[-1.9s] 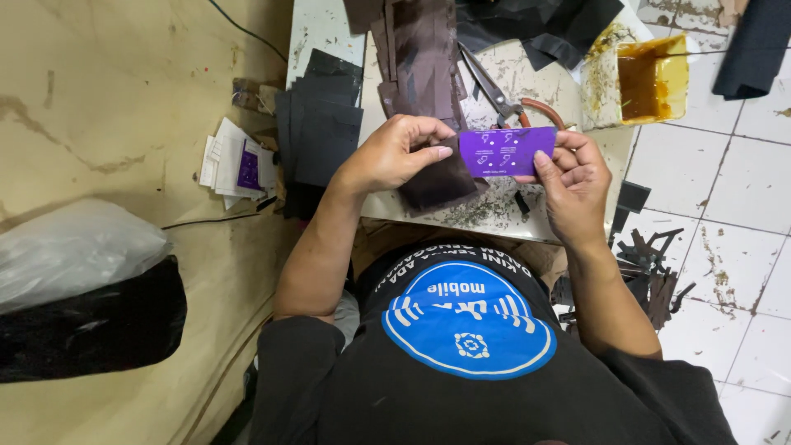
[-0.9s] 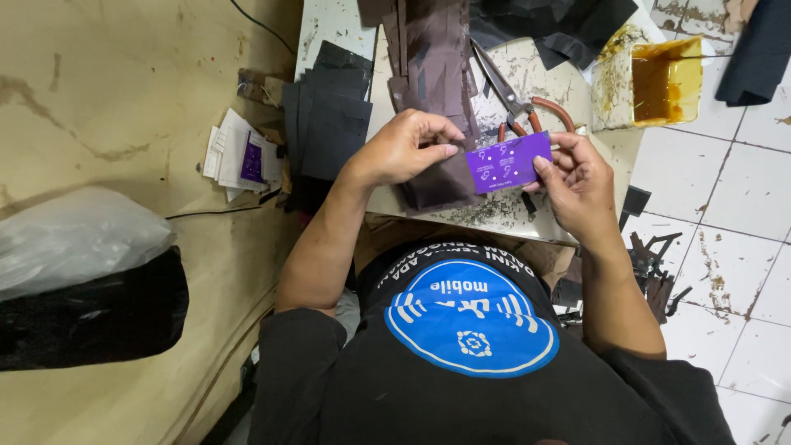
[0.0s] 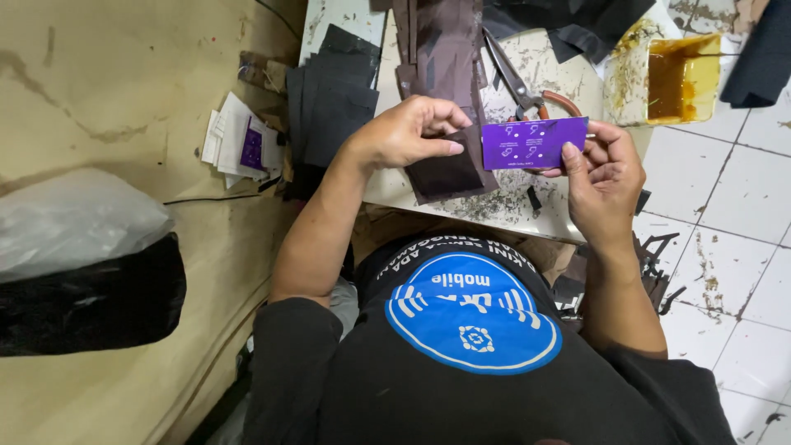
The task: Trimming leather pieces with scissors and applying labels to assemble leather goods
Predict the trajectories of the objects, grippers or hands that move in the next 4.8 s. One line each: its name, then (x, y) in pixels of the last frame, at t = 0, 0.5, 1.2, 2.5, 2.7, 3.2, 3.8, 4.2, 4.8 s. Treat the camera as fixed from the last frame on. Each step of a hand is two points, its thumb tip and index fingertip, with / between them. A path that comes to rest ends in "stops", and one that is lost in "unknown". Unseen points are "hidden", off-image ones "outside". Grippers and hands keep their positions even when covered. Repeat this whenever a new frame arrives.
purple printed card: (534, 143) (527, 154) (518, 163) (511, 155) (514, 155) (498, 160) stops
white glue applicator stick: (593, 134) (593, 134) (593, 134) (593, 134) (593, 134) (593, 134) (593, 134) (636, 148) (733, 72)
left hand: (460, 150)/(475, 130) (457, 157)/(475, 136) (459, 159)/(471, 120) (427, 135)/(435, 116) (414, 154)/(418, 121) (403, 164)/(408, 135) (456, 180)/(454, 149) (461, 181)/(461, 150) (469, 181)/(471, 150)
right hand: (568, 143)/(584, 121) (565, 157)/(581, 135) (558, 167)/(572, 144) (537, 152)/(543, 134) (539, 151)/(545, 134) (592, 158)/(607, 148) (588, 160)/(607, 151) (631, 166)/(643, 157) (702, 78)/(714, 65)

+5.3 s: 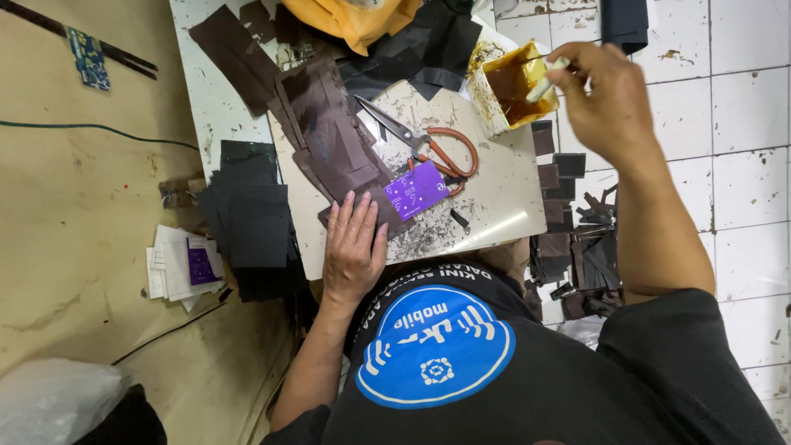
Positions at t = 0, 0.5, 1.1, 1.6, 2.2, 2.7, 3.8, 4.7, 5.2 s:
white glue applicator stick: (545, 80) (539, 84) (423, 184) (371, 186) (373, 186) (378, 205) (382, 209) (542, 76) (537, 97)
right hand: (550, 75)/(552, 63) (547, 78)/(543, 68) (439, 177)/(430, 163) (378, 182)/(374, 172) (383, 182)/(376, 174) (391, 198)/(384, 193) (396, 201)/(387, 198) (551, 69)/(547, 62) (557, 80)/(549, 71)

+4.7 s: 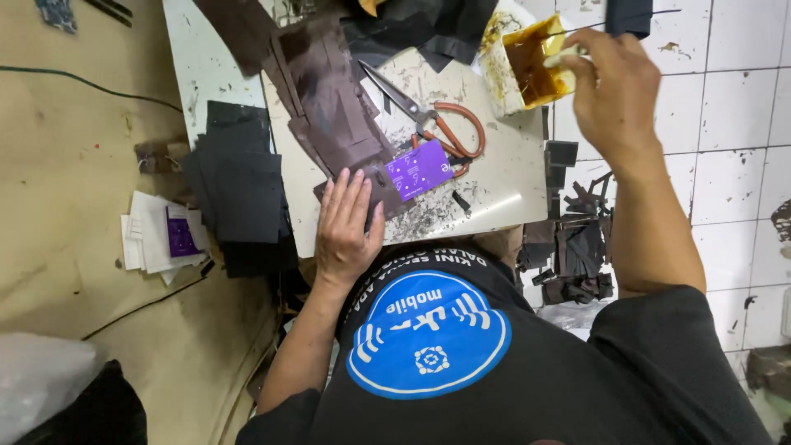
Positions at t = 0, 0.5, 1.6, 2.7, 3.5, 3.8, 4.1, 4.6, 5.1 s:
white glue applicator stick: (562, 57) (562, 77) (399, 200) (402, 199) (371, 170) (383, 182) (378, 176) (392, 191) (401, 207)
left hand: (380, 206)/(369, 181) (376, 204)/(365, 177) (374, 204)/(359, 175) (376, 203)/(363, 175) (375, 205)/(360, 177) (376, 205)/(361, 176) (377, 205)/(360, 176) (376, 205)/(361, 177) (376, 205)/(354, 170)
right hand: (570, 50)/(566, 42) (576, 62)/(570, 52) (408, 194)/(397, 191) (412, 194)/(403, 186) (374, 163)/(372, 158) (387, 172)/(378, 166) (385, 169)/(374, 165) (400, 190)/(388, 181) (408, 204)/(397, 196)

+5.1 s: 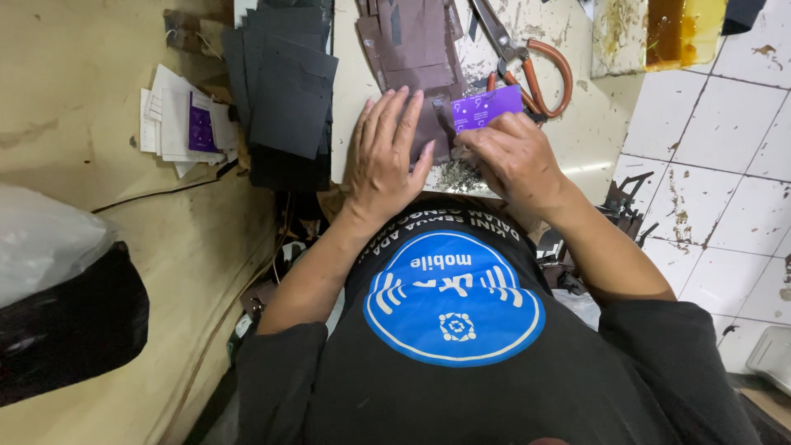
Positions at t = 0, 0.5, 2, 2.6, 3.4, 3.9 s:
purple printed card: (487, 109) (485, 116) (455, 72) stops
layered brown pocket piece: (424, 129) (429, 136) (448, 152) stops
white glue applicator stick: (461, 151) (636, 101) (628, 116) (500, 109) (500, 126) (492, 162)
left hand: (431, 142)/(420, 94) (432, 145)/(426, 84) (410, 134)/(402, 86) (414, 135)/(411, 86) stops
right hand: (470, 148)/(460, 137) (642, 92)/(649, 83) (627, 110)/(625, 96) (497, 109)/(497, 96) (504, 129)/(503, 118) (493, 158)/(490, 148)

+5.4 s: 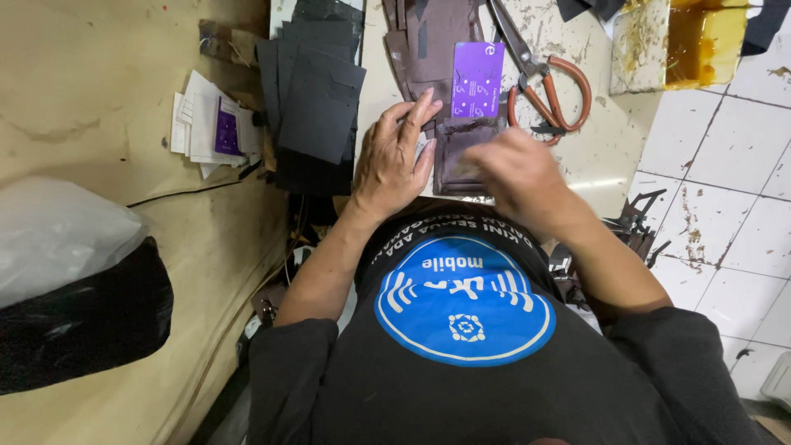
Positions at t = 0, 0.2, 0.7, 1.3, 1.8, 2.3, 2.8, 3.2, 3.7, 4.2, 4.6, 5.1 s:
white glue applicator stick: (468, 169) (580, 110) (605, 113) (618, 113) stops
orange-handled scissors: (533, 69) (533, 69) (533, 69) (532, 69) (555, 54) stops
brown rectangular strip: hidden hidden outside outside outside outside (518, 148) (482, 168) (477, 153) (473, 159) (469, 165) (462, 172)
left hand: (432, 142)/(432, 91) (432, 142)/(417, 100) (427, 128)/(405, 86) outside outside outside (471, 157)/(479, 163) (463, 168)/(459, 175) (454, 135)/(443, 145) (453, 132)/(442, 143) stops
right hand: (479, 163)/(464, 157) (589, 124)/(595, 114) (619, 138)/(611, 128) (533, 111)/(548, 85) (553, 87)/(560, 69) (548, 90)/(559, 67) (490, 194)/(522, 134) (483, 168)/(489, 167) (493, 134)/(497, 127) (493, 133)/(490, 120) stops

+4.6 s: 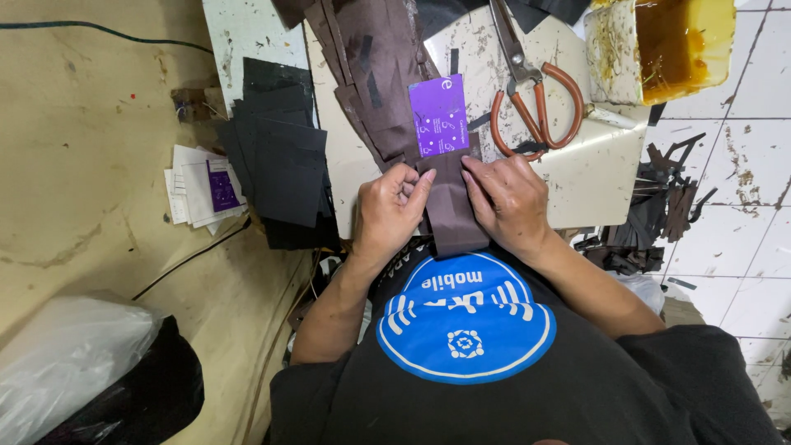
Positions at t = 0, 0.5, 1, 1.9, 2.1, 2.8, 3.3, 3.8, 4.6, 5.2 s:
purple printed card: (440, 116) (440, 116) (440, 116) (440, 116) (440, 116) (440, 116) (440, 116) (440, 116) (421, 142) (430, 125)
layered brown pocket piece: (475, 146) (475, 146) (475, 146) (475, 146) (475, 146) (475, 146) (475, 146) (475, 146) (457, 173) hidden
brown rectangular strip: (452, 204) (450, 204) (451, 203) (455, 203) (455, 203) (455, 203) (455, 203) (455, 203) (462, 209) (459, 247)
left hand: (426, 177)/(418, 187) (427, 175)/(417, 185) (428, 176)/(417, 185) (412, 185)/(391, 180) (435, 208)/(421, 178) (456, 222)/(436, 170) (358, 212)/(356, 193) (375, 216)/(367, 181) (421, 216)/(414, 181) (344, 197)/(325, 168)
right hand: (466, 173)/(461, 161) (466, 173)/(462, 162) (466, 174)/(462, 163) (550, 148)/(544, 127) (507, 169)/(504, 150) (466, 188)/(462, 157) (362, 152)/(366, 85) (368, 165)/(362, 101) (442, 122)/(416, 91) (383, 213)/(387, 133)

